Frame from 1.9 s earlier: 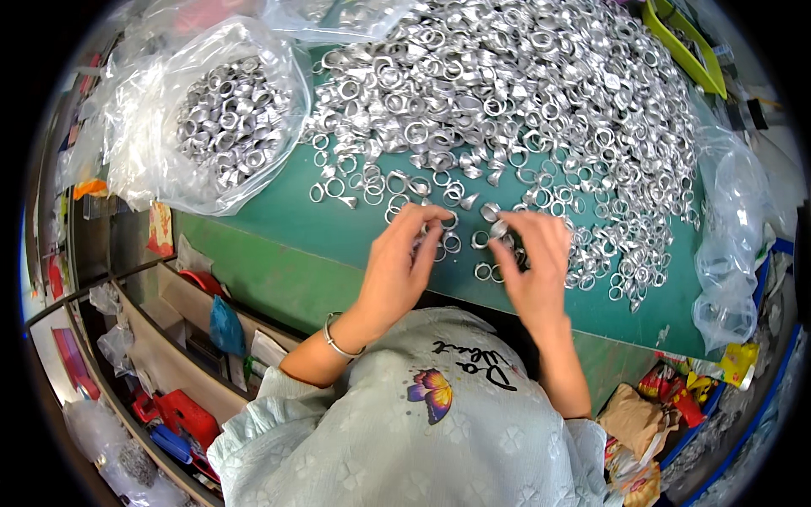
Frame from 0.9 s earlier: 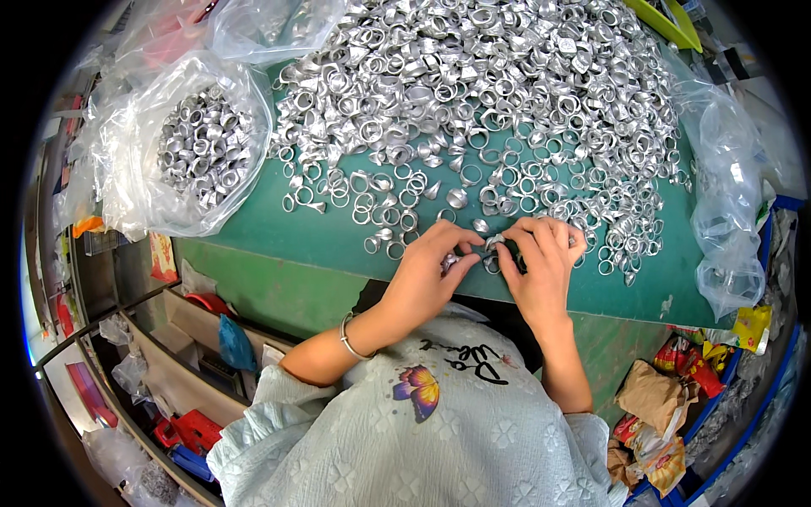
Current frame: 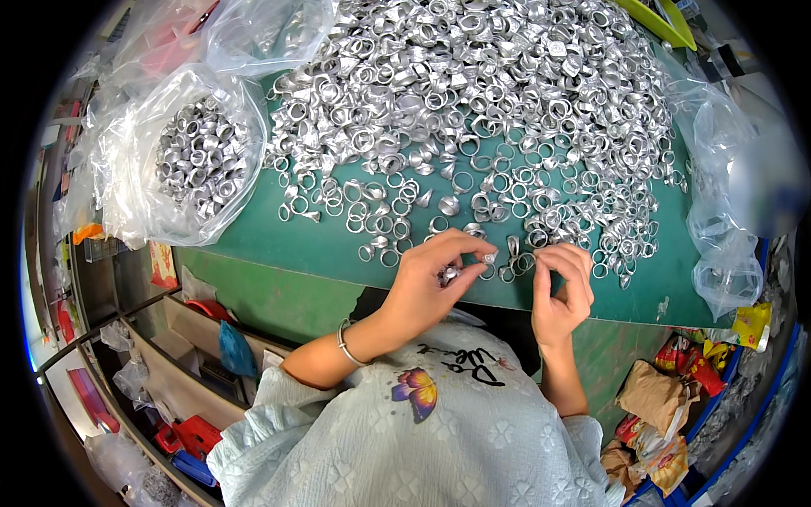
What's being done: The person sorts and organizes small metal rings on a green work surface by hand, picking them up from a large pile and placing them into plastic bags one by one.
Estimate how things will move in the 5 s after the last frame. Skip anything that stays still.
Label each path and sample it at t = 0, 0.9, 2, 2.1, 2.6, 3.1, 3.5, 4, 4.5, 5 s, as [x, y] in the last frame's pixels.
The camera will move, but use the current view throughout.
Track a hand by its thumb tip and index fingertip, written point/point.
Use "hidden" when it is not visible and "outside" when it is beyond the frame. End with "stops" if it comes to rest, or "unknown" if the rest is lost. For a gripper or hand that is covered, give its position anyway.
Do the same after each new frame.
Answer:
handful of silver rings: [449, 274] hidden [515, 229] [515, 226] [512, 241] hidden hidden hidden hidden hidden
silver signet ring: hidden hidden hidden hidden hidden hidden [617, 265] [635, 250] [607, 280] [607, 297]
left hand: [479, 270]/[490, 251] [439, 235]/[457, 220] [511, 205]/[534, 207] [509, 198]/[537, 199] [520, 215]/[537, 222] [537, 233]/[556, 218] [564, 252]/[572, 245] [585, 238]/[588, 240] [594, 264]/[601, 267] [606, 280]/[612, 280]
right hand: [536, 260]/[541, 255] [496, 253]/[495, 230] [530, 273]/[547, 240] [536, 272]/[546, 247] [599, 262]/[606, 250] [605, 260]/[620, 246] [622, 266]/[628, 263] [637, 246]/[633, 250] [610, 274]/[602, 284] [611, 288]/[597, 287]

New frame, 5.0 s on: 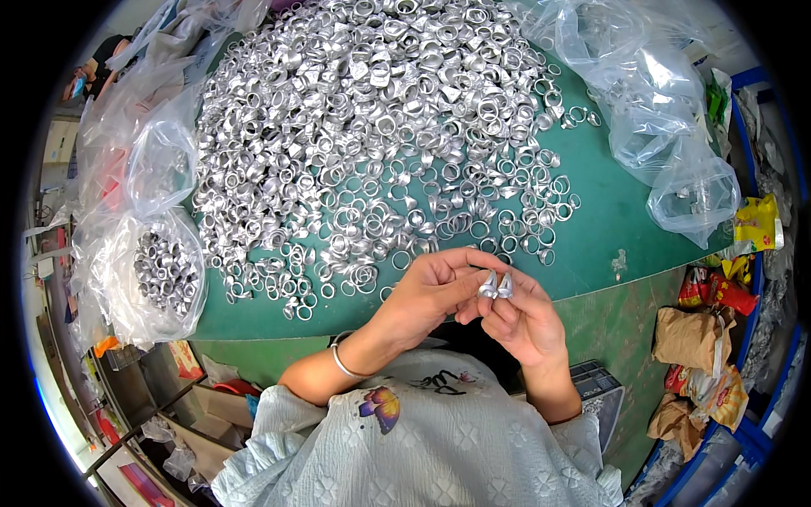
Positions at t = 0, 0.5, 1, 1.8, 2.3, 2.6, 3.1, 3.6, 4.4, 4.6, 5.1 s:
handful of silver rings: hidden hidden hidden [494, 299] [488, 301] [484, 302] [471, 296] [462, 289] [481, 312] stops
silver signet ring: [506, 286] [515, 297] [545, 255] [551, 307] [554, 243] [525, 294] [510, 287] [502, 278] [510, 305] [505, 314] [503, 312]
left hand: [484, 273]/[503, 268] [421, 226]/[432, 212] [486, 279]/[502, 253] [496, 288]/[519, 287] [505, 283]/[518, 284] [518, 309]/[536, 272] [508, 306]/[517, 272] [498, 294]/[508, 262] [488, 333]/[501, 239] [491, 341]/[510, 253] [469, 348]/[508, 250]
right hand: [508, 276]/[488, 281] [527, 289]/[514, 282] [539, 270]/[546, 261] [536, 302]/[539, 289] [552, 257]/[555, 248] [522, 303]/[524, 298] [545, 276]/[549, 267] [505, 289]/[510, 275] [492, 322]/[499, 310] [487, 332]/[493, 318] [482, 327]/[488, 316]

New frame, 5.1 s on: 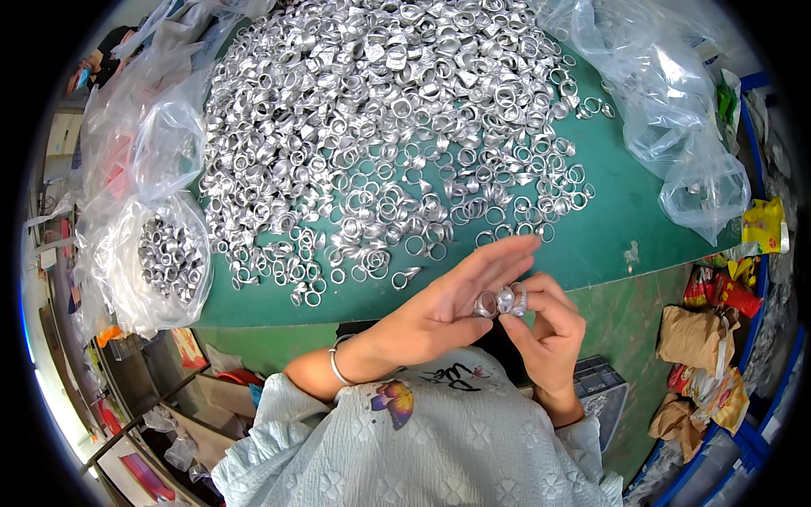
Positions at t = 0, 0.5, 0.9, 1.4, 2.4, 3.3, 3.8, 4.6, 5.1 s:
silver signet ring: [520, 299] [521, 303] [522, 305] [523, 309] [544, 257] [575, 224] hidden hidden hidden
small bunch of silver rings: hidden hidden hidden hidden hidden hidden hidden [569, 171] [580, 149]
left hand: [485, 334]/[527, 235] [492, 336]/[528, 242] [500, 332]/[538, 291] [502, 319]/[528, 297] [477, 249]/[495, 248] [461, 240]/[497, 217] [517, 193]/[542, 163] [526, 199]/[546, 178] [468, 123]/[485, 97]
right hand: [498, 314]/[504, 302] [491, 324]/[499, 306] [499, 319]/[507, 299] [493, 314]/[505, 299] [539, 268]/[538, 261] [572, 226]/[581, 207] [552, 224]/[557, 200] [573, 166]/[579, 161] [559, 145]/[562, 130]

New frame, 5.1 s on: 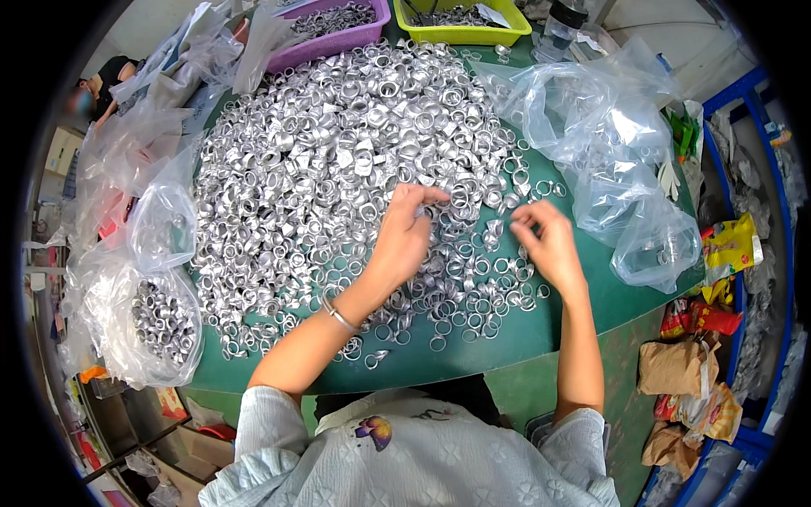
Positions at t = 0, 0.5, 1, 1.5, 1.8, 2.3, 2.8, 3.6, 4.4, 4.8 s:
handful of silver rings: hidden [418, 233] [431, 220] [444, 206] [394, 231] hidden hidden hidden [409, 214] [402, 250]
small bunch of silver rings: [533, 232] [543, 211] [528, 199] [525, 184] [540, 210] [569, 210] [600, 211] hidden [554, 234] [525, 225]
left hand: [429, 220]/[444, 195] [426, 195]/[442, 212] [451, 217]/[464, 204] [439, 196]/[445, 202] [384, 194]/[406, 208] [387, 192]/[385, 171] [388, 189]/[383, 175] [369, 196]/[367, 180] [417, 198]/[433, 181] [408, 219]/[426, 219]
right hand: [513, 230]/[516, 216] [546, 206]/[544, 209] [524, 202]/[528, 199] [520, 185]/[529, 187] [542, 183]/[539, 203] [450, 169]/[458, 165] [586, 196]/[590, 192] [492, 214]/[501, 211] [552, 213]/[539, 206] [507, 227]/[512, 220]

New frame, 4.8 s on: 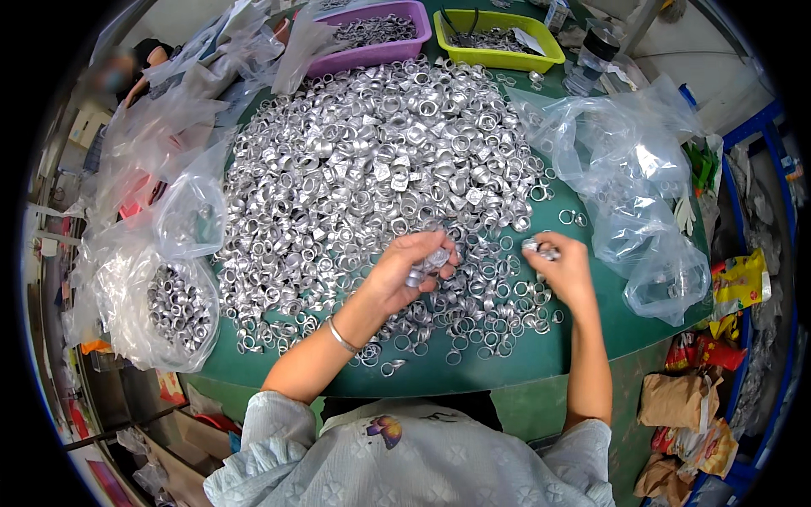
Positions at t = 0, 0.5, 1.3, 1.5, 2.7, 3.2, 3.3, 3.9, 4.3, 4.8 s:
handful of silver rings: [427, 266] hidden hidden hidden [296, 327] hidden hidden hidden hidden hidden
small bunch of silver rings: [544, 251] [509, 240] [495, 258] [495, 266] hidden hidden hidden hidden hidden hidden
left hand: [436, 237]/[453, 238] [428, 251]/[430, 236] [417, 259]/[423, 244] [424, 255]/[434, 251] [281, 303]/[292, 296] [156, 282]/[148, 289] [157, 279]/[149, 285] [303, 217]/[294, 186] [383, 296]/[379, 257] [390, 363]/[395, 328]
right hand: [527, 252]/[532, 245] [486, 247]/[490, 237] [479, 261]/[479, 255] [478, 232]/[471, 228] [286, 347]/[285, 303] [370, 320]/[363, 300] [387, 312]/[382, 296] [404, 211]/[406, 182] [400, 310]/[392, 270] [448, 328]/[435, 295]

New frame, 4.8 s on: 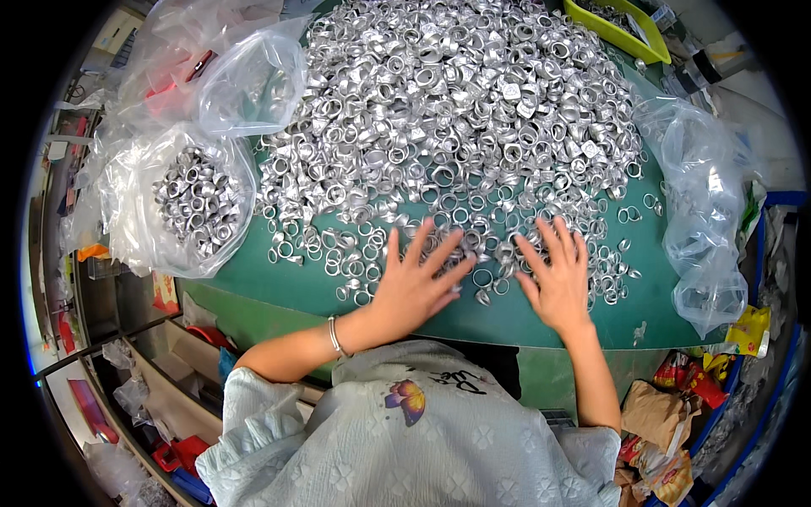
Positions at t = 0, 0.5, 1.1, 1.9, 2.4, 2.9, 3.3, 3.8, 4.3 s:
small silver ring: hidden hidden hidden hidden hidden hidden hidden [315, 261] [333, 272]
thin silver ring: hidden hidden hidden [410, 272] [410, 272] [410, 272] [410, 272] [392, 243] hidden
left hand: [449, 301]/[471, 262] [420, 261]/[430, 216] [426, 253]/[399, 207] [380, 268]/[373, 237] [347, 237]/[343, 228] [341, 254]/[331, 234] [317, 253]/[298, 233] [321, 266]/[313, 256] [329, 272]/[329, 259]
right hand: [520, 275]/[520, 237] [552, 257]/[558, 224] [531, 256]/[530, 235] [434, 278]/[433, 247] [496, 243]/[503, 227] [435, 246]/[436, 242] [422, 221]/[419, 226] [389, 244]/[395, 241] [366, 262]/[368, 245]

